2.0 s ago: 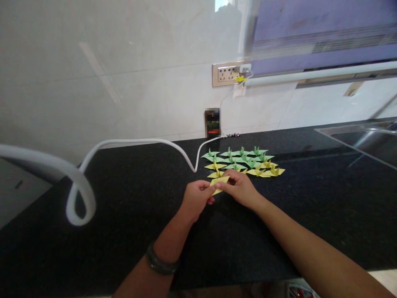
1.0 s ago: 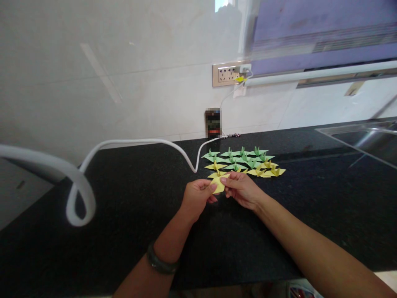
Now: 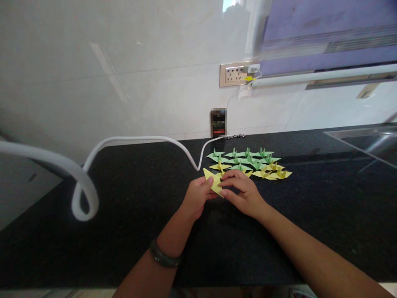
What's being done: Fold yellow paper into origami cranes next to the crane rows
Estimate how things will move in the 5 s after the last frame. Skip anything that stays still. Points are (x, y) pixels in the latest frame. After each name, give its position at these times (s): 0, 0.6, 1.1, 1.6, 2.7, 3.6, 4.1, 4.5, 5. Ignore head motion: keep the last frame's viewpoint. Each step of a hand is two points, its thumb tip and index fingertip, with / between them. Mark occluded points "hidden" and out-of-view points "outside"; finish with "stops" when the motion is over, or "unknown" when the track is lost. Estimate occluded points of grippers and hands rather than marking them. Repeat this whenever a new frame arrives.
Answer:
yellow folded origami paper: (215, 182) (216, 183) (219, 179) (220, 181) (223, 182) (222, 182) (222, 183) (223, 184) (225, 186)
left hand: (214, 177)/(221, 180) (224, 188)/(226, 184) (222, 185)/(222, 181) (222, 186)/(224, 185) (221, 182)/(225, 186) (222, 183)/(225, 187) (223, 184)/(224, 187) stops
right hand: (223, 192)/(219, 186) (224, 186)/(220, 179) (227, 181)/(225, 183) (227, 180)/(224, 183) (230, 177)/(227, 185) (230, 178)/(227, 184) (231, 177)/(229, 186) (231, 177)/(225, 179) (233, 182)/(229, 175)

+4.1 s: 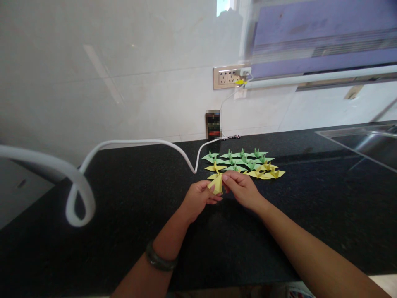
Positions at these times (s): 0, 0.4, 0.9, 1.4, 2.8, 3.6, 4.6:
right hand: (225, 178)/(224, 187) (226, 178)/(220, 181) (228, 183)/(224, 176) (222, 184)/(221, 184) (220, 187)/(216, 185) (218, 185)/(215, 186) (218, 193)/(210, 187)

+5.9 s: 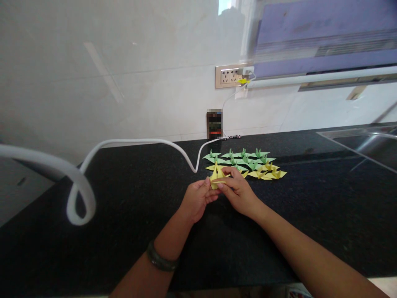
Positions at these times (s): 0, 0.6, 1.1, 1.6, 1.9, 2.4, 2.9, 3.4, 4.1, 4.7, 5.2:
yellow folded origami paper: (216, 179) (217, 183) (217, 187) (217, 188) (217, 188) (217, 189) (213, 188) (214, 187) (218, 187) (214, 185) (211, 186)
left hand: (211, 178)/(219, 182) (211, 179)/(220, 182) (213, 182)/(216, 183) (214, 183)/(219, 184) (215, 185)/(217, 188) (216, 189)/(218, 188) (215, 186)/(215, 185) (216, 188)/(216, 183) (216, 188)/(220, 190) (214, 183)/(215, 181) (210, 181)/(214, 184)
right hand: (221, 185)/(214, 183) (216, 203)/(212, 189) (222, 182)/(221, 177) (224, 180)/(222, 182) (219, 185)/(219, 183) (221, 187)/(220, 177) (220, 187)/(221, 190) (221, 183)/(222, 187) (223, 186)/(220, 189) (223, 185)/(216, 181) (220, 192)/(211, 184)

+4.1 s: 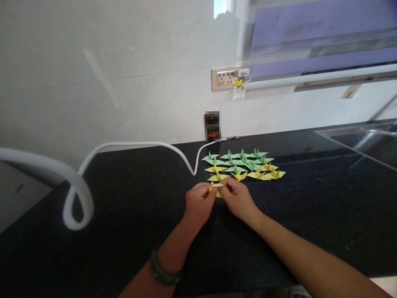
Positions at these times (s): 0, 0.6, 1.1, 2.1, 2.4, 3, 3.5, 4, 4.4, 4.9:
left hand: (215, 189)/(219, 191) (212, 184)/(214, 182) (209, 182)/(213, 185) (209, 183)/(208, 181) (209, 183)/(209, 184) (213, 185)/(215, 189) (215, 187)/(214, 184) (216, 189)/(215, 180) (214, 183)/(217, 185) (215, 185)/(216, 185)
right hand: (222, 187)/(219, 191) (221, 186)/(214, 182) (219, 193)/(209, 185) (216, 190)/(218, 194) (220, 186)/(218, 185) (219, 186)/(215, 181) (223, 181)/(220, 180) (227, 178)/(221, 177) (223, 182)/(218, 182) (219, 185)/(215, 180)

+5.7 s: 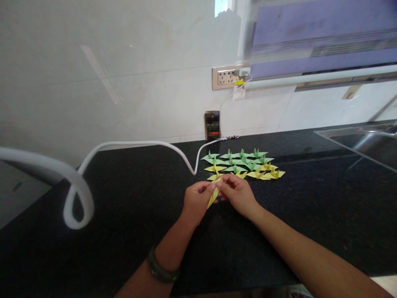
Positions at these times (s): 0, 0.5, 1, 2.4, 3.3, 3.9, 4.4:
left hand: (215, 185)/(217, 185) (217, 187)/(217, 188) (216, 188)/(216, 187) (216, 189)/(216, 187) (216, 188)/(215, 191) (216, 189)/(213, 192) (218, 191)/(215, 195)
right hand: (218, 184)/(216, 183) (218, 184)/(219, 185) (219, 183)/(218, 185) (220, 182)/(216, 182) (217, 186)/(215, 187) (217, 186)/(216, 189) (226, 175)/(224, 178)

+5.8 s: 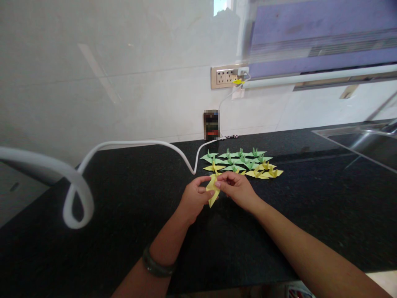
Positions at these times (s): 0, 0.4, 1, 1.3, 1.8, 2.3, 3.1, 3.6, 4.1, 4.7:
left hand: (217, 191)/(211, 180) (217, 189)/(211, 179) (214, 187)/(211, 185) (213, 188)/(212, 185) (212, 185)/(205, 176) (215, 186)/(214, 184) (216, 186)/(213, 189) (215, 185)/(215, 187) (213, 186)/(212, 190) (211, 185)/(210, 191)
right hand: (217, 184)/(217, 183) (216, 186)/(216, 188) (219, 185)/(217, 184) (219, 185)/(216, 184) (217, 184)/(218, 182) (216, 187)/(216, 190) (216, 186)/(215, 184) (216, 186)/(216, 189) (215, 187)/(215, 189) (214, 188)/(216, 195)

